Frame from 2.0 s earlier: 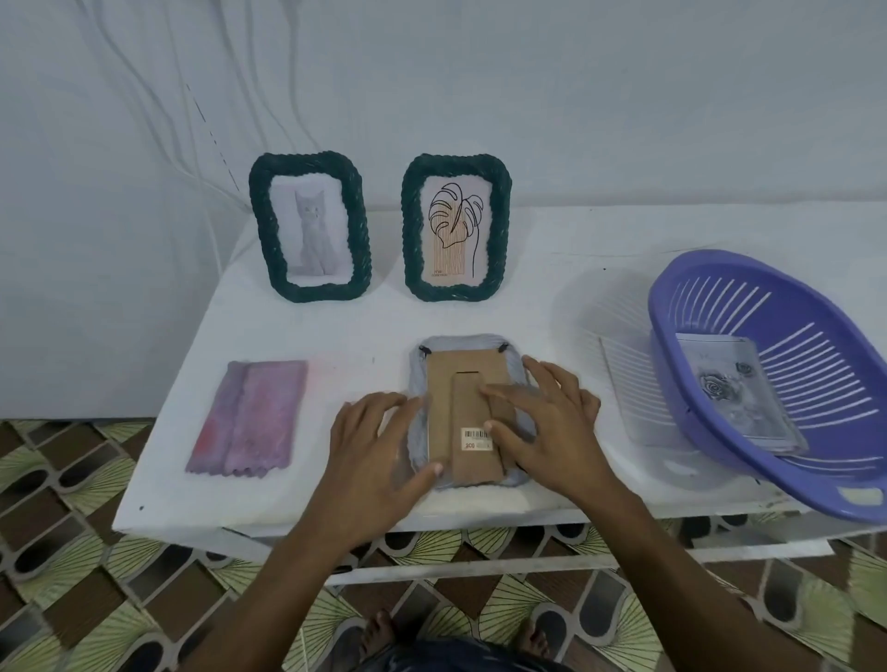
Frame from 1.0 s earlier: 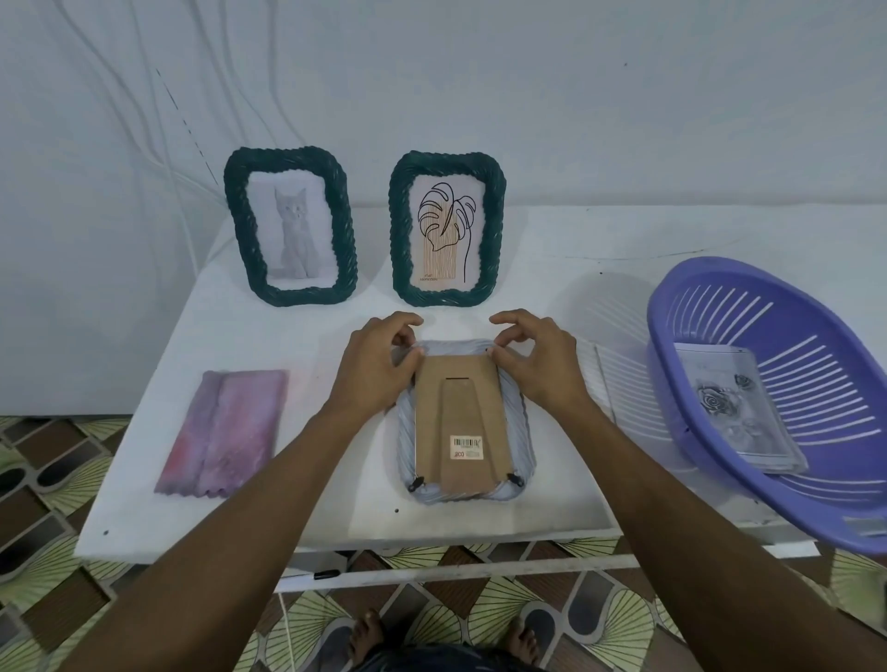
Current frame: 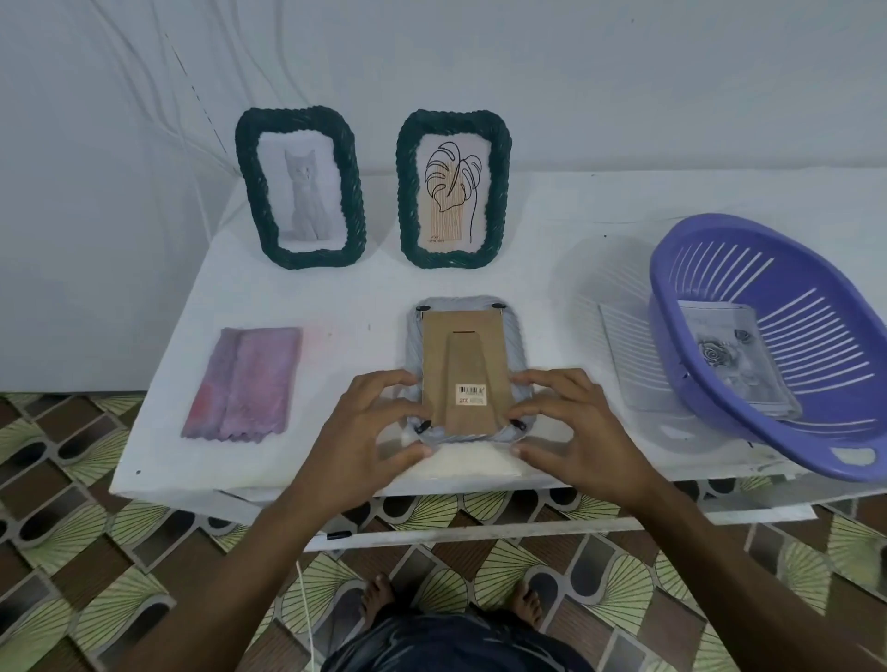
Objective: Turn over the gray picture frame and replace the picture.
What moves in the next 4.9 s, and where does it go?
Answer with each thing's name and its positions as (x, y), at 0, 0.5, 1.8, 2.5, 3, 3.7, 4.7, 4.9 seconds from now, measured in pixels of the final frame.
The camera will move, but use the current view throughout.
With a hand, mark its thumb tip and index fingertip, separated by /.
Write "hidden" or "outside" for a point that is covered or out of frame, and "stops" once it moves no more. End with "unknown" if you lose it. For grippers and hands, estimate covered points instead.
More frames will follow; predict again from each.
gray picture frame: (467, 370) (466, 370) (492, 373) (467, 369) (466, 371) (470, 370) stops
brown cardboard frame backing: (466, 371) (466, 371) (456, 339) (343, 364) (349, 373) stops
white paper sheet: hidden hidden (470, 363) (470, 363) (470, 363) (458, 363) (619, 326) (639, 336)
purple plastic basket: (778, 346) (778, 346) (778, 346) (778, 346) (778, 346) (778, 346) (796, 342) (809, 340)
left hand: (434, 448)/(431, 417) (433, 438)/(435, 423) (476, 358)/(443, 307) (367, 378)/(343, 342) (371, 377)/(353, 349) (443, 372)/(423, 329) (562, 335)/(566, 297) (584, 342)/(587, 305)
right hand: (512, 446)/(506, 414) (512, 448)/(504, 422) (516, 361)/(511, 343) (503, 380)/(500, 360) (504, 372)/(498, 353) (498, 382)/(499, 351) (671, 332)/(660, 301) (680, 331)/(669, 301)

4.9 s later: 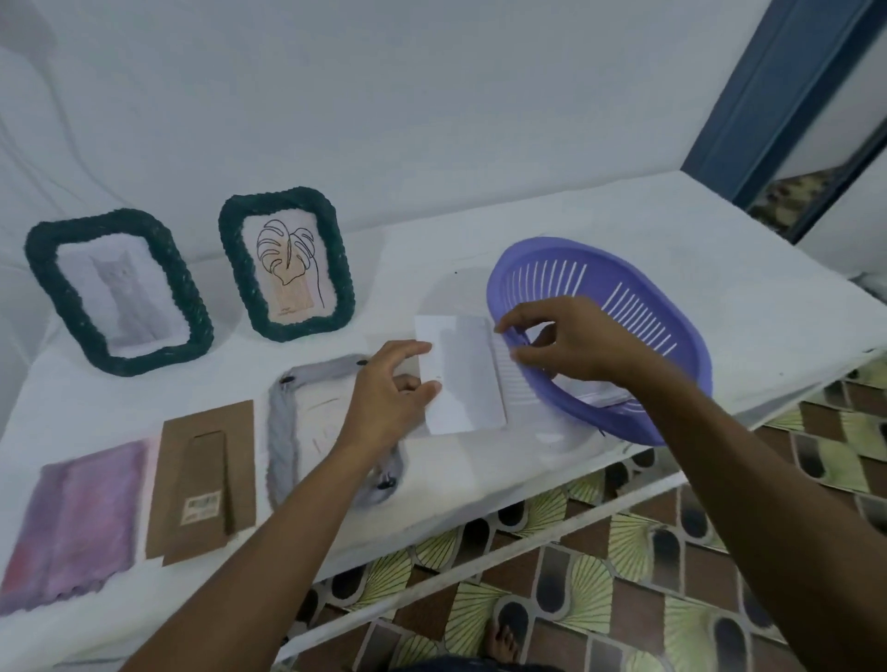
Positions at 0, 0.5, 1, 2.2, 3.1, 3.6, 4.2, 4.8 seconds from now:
white paper sheet: (459, 373) (514, 373) (507, 378) stops
rose picture print: (589, 384) (589, 384) (589, 384) (571, 361) (552, 302) (369, 389) (327, 435) (328, 435)
left hand: (438, 381)/(433, 345) (494, 379)/(486, 345) (498, 387)/(478, 352) (519, 329)/(506, 301) (501, 307)/(479, 268) (329, 382)/(333, 354) (291, 443)/(299, 414) (296, 440)/(300, 405)
right hand: (511, 352)/(496, 328) (537, 317)/(522, 292) (507, 343)/(493, 322) (533, 351)/(540, 319) (555, 279)/(553, 245) (405, 365)/(398, 357) (359, 429)/(358, 409) (358, 425)/(361, 403)

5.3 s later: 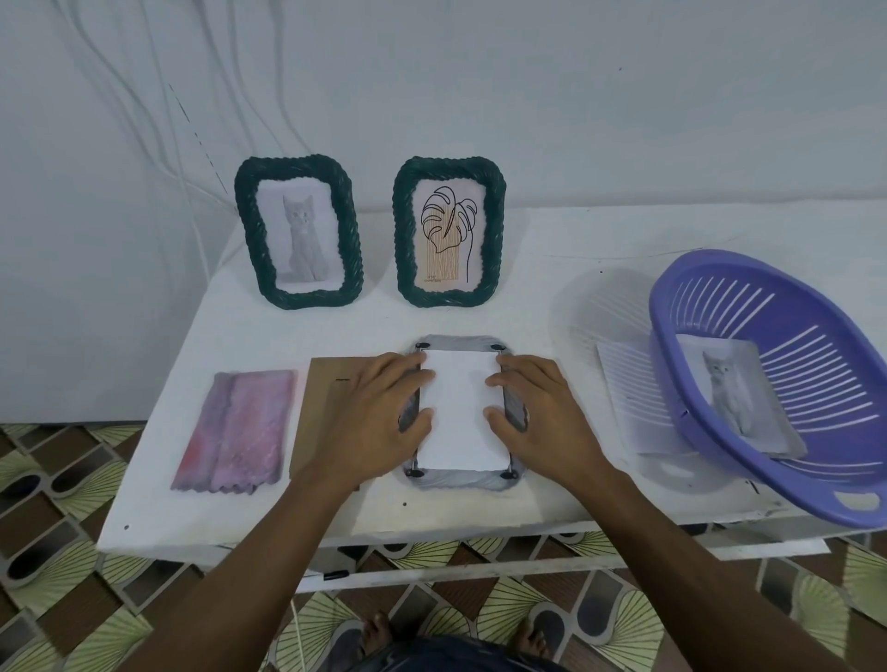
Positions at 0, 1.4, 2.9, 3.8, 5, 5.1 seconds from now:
brown cardboard frame backing: (334, 413) (346, 397) (463, 411) (469, 406) stops
left hand: (430, 410)/(429, 375) (353, 419)/(332, 394) (431, 404)/(429, 377) (436, 387)/(427, 362) (424, 359)/(426, 339) (427, 391)/(428, 364)
right hand: (488, 408)/(488, 385) (492, 393)/(492, 360) (495, 390)/(489, 364) (501, 377)/(499, 359) (505, 359)/(497, 340) (515, 386)/(505, 364)

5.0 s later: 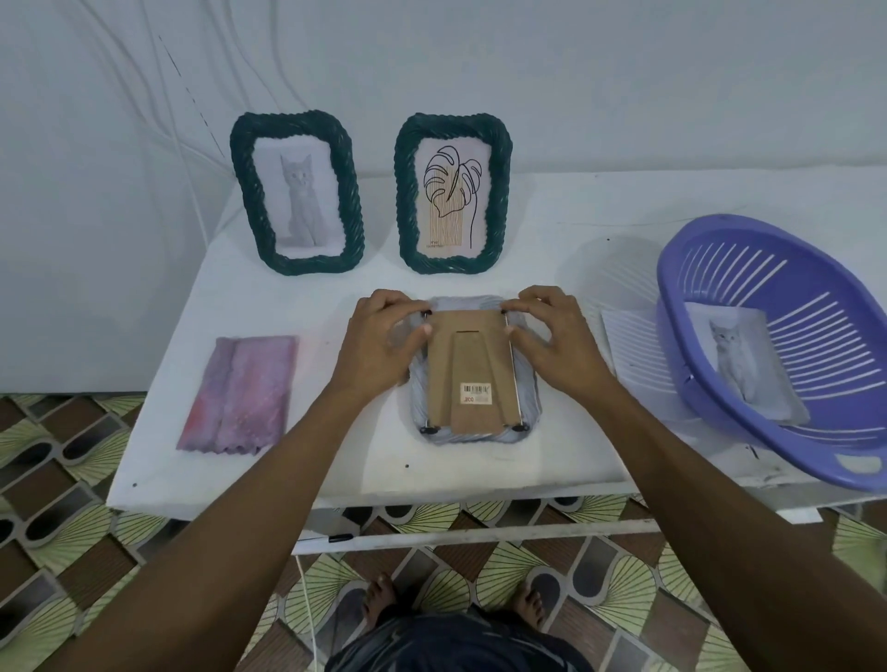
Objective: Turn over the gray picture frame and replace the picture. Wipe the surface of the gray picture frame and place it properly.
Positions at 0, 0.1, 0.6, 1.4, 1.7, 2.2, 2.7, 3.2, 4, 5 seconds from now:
gray picture frame: (473, 370) (471, 370) (471, 372) (416, 377) (412, 370) (400, 333) (327, 362) (450, 363) (454, 376) (457, 376)
brown cardboard frame backing: (473, 371) (473, 371) (473, 371) (417, 376) (411, 365) (418, 347) hidden hidden hidden hidden
rose picture print: hidden hidden hidden hidden hidden hidden (333, 357) (451, 359) (455, 370) (456, 371)
pink-purple cloth: (240, 394) (240, 394) (240, 394) (240, 394) (240, 394) (240, 394) (240, 394) (240, 394) (260, 379) (429, 345)
left hand: (426, 325)/(428, 305) (429, 356)/(431, 331) (439, 429)/(440, 401) (380, 404)/(380, 380) (504, 397)/(487, 346) (449, 361)/(450, 321) (289, 343)/(288, 314) (400, 379)/(402, 335) (280, 382)/(269, 354) (430, 363)/(438, 339)
right hand: (508, 326)/(500, 306) (518, 353)/(508, 330) (513, 426)/(511, 395) (472, 408)/(466, 381) (533, 380)/(528, 354) (520, 369)/(511, 347) (409, 377)/(397, 353) (492, 366)/(491, 333) (494, 372)/(494, 348) (495, 376)/(494, 350)

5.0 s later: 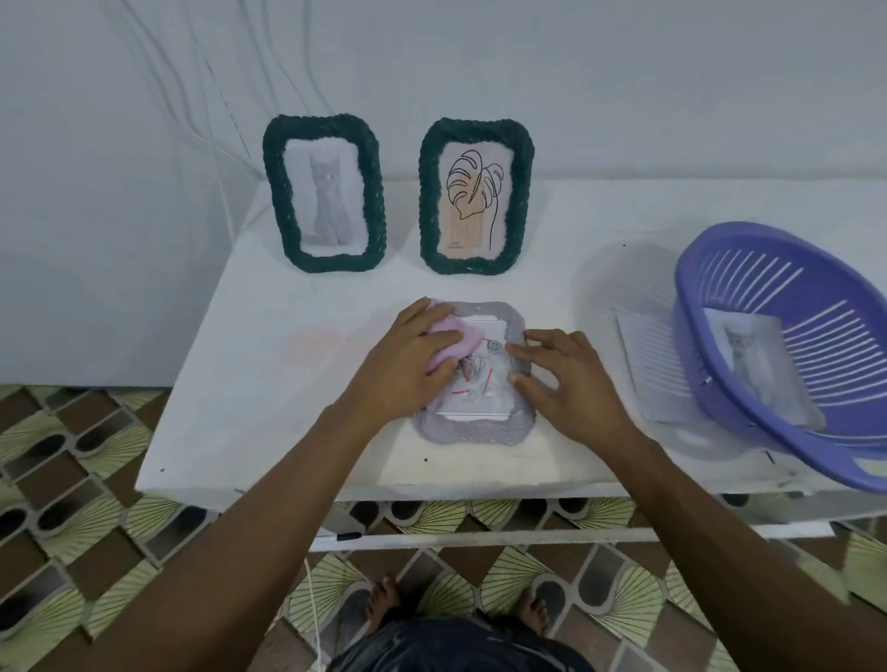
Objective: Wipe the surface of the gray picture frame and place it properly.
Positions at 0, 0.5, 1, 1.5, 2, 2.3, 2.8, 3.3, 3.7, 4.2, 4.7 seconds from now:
pink-purple cloth: (449, 342) (438, 350) (450, 367) (462, 377) (466, 350) (486, 320) (440, 340) (405, 388) (298, 359) (294, 370) (256, 387)
left hand: (450, 360)/(457, 337) (435, 369)/(443, 344) (442, 384)/(452, 362) (459, 393)/(470, 375) (463, 363)/(470, 347) (484, 335)/(486, 322) (440, 345)/(451, 339) (407, 387)/(435, 371) (295, 361)/(310, 343) (314, 383)/(289, 343) (342, 382)/(320, 335)

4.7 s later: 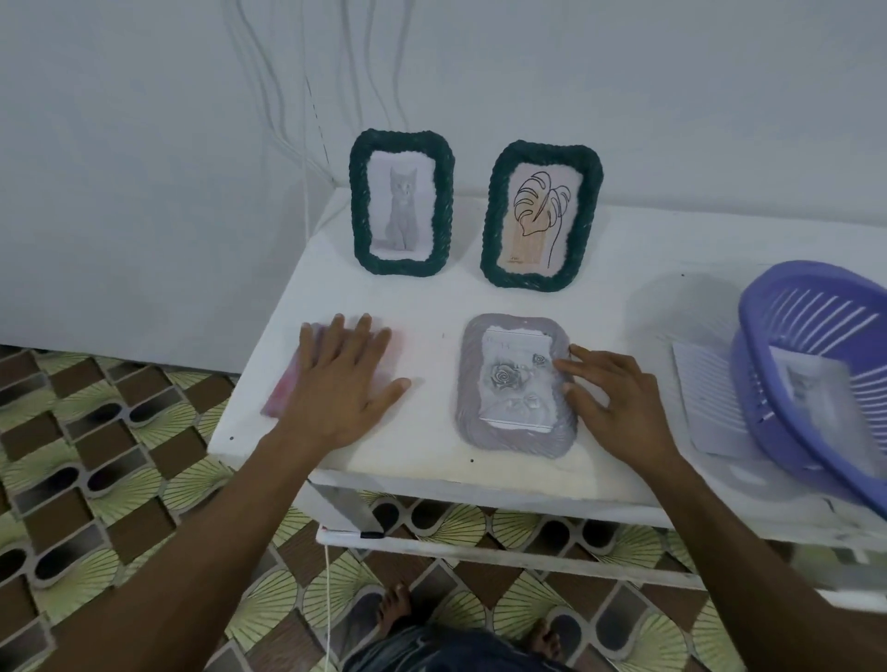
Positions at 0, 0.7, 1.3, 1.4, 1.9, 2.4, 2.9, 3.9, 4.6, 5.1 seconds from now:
gray picture frame: (516, 385) (553, 371) (673, 257) (691, 235) (706, 213) (700, 214) (707, 215) (736, 220) stops
white paper sheet: (715, 399) (715, 399) (715, 399) (715, 399) (715, 399) (715, 399) (715, 399) (754, 408) (692, 343) (687, 305)
rose picture print: (517, 380) (552, 365) (673, 255) (693, 236) (709, 214) (706, 213) (716, 213) (770, 216) stops
purple plastic basket: (829, 385) (829, 385) (829, 385) (829, 385) (829, 385) (829, 385) (829, 385) outside outside outside
left hand: (402, 376)/(382, 331) (501, 354)/(513, 318) (623, 269)/(659, 220) (637, 253)/(670, 202) (647, 236)/(694, 189) (639, 241)/(681, 198) (652, 258)/(678, 210) (740, 431)/(724, 322) (670, 371)/(694, 340) (653, 340)/(686, 297)
right hand: (570, 383)/(559, 362) (600, 360)/(602, 326) (727, 252)/(748, 211) (745, 236)/(764, 195) (763, 226)/(758, 194) (747, 229)/(742, 193) (744, 234)/(746, 200) (838, 384)/(856, 325) (801, 385)/(817, 323) (795, 333)/(832, 272)

